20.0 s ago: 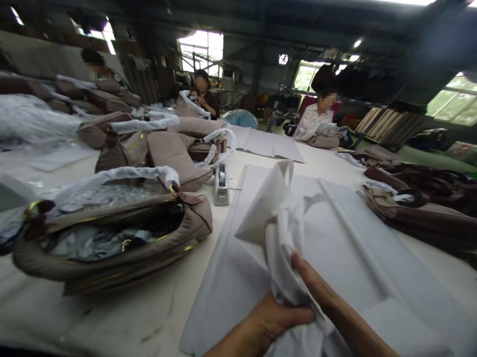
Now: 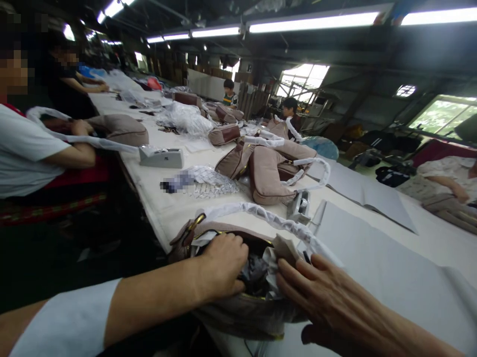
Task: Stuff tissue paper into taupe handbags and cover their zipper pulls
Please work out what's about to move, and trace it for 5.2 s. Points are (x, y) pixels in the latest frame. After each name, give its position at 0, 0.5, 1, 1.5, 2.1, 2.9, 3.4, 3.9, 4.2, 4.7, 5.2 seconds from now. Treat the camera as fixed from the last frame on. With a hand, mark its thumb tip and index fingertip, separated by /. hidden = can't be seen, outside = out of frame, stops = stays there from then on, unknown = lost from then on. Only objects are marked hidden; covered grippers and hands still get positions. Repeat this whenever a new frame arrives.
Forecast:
taupe handbag with gold zipper and wrapped handle: (240, 288) (242, 281) (242, 279) (251, 286) (251, 285) (256, 288) (259, 287) (254, 284) (269, 286) stops
white tissue paper sheet: (268, 266) (254, 259) (248, 260) (248, 263) (244, 259) (263, 265) (282, 273) (274, 268) stops
left hand: (247, 282)/(246, 260) (242, 243)/(242, 245) (202, 286)/(218, 259) (222, 259)/(222, 260) (213, 263)/(213, 254) (215, 263)/(213, 266) (251, 289)/(259, 296) (244, 277)/(241, 285) (247, 276)/(247, 279) (359, 328)/(341, 319) (333, 298)/(331, 288)
right hand: (297, 344)/(277, 284) (308, 316)/(302, 298) unknown

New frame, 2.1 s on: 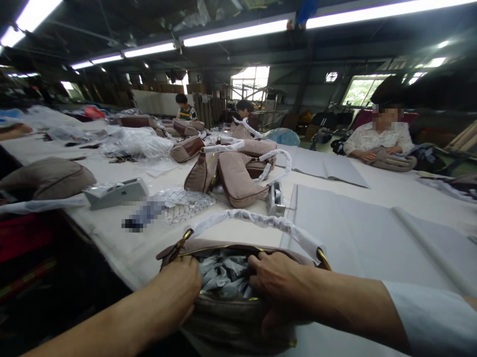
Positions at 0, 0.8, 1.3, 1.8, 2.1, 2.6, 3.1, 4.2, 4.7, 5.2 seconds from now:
taupe handbag with gold zipper and wrapped handle: (237, 300) (241, 302) (242, 300) (238, 299) (246, 298) (246, 295) (249, 297) (258, 304) (251, 310) (242, 316)
white tissue paper sheet: (225, 276) (244, 275) (262, 274) (254, 273) (254, 273) (254, 273) (254, 273) hidden hidden hidden
left hand: (191, 296)/(191, 285) (192, 296)/(192, 299) (236, 306)/(245, 309) (227, 296)/(227, 305) (229, 294)/(231, 296) (328, 300)/(316, 297) (305, 280)/(302, 272) (209, 269)/(211, 269) (170, 255)/(166, 256) (181, 246)/(183, 245)
right hand: (269, 329)/(267, 288) (308, 310)/(307, 303) (295, 285)/(299, 296) (325, 313)/(313, 314) (318, 284)/(313, 277) (319, 284)/(319, 268) (323, 290)/(323, 269) (317, 295)/(324, 301) unknown

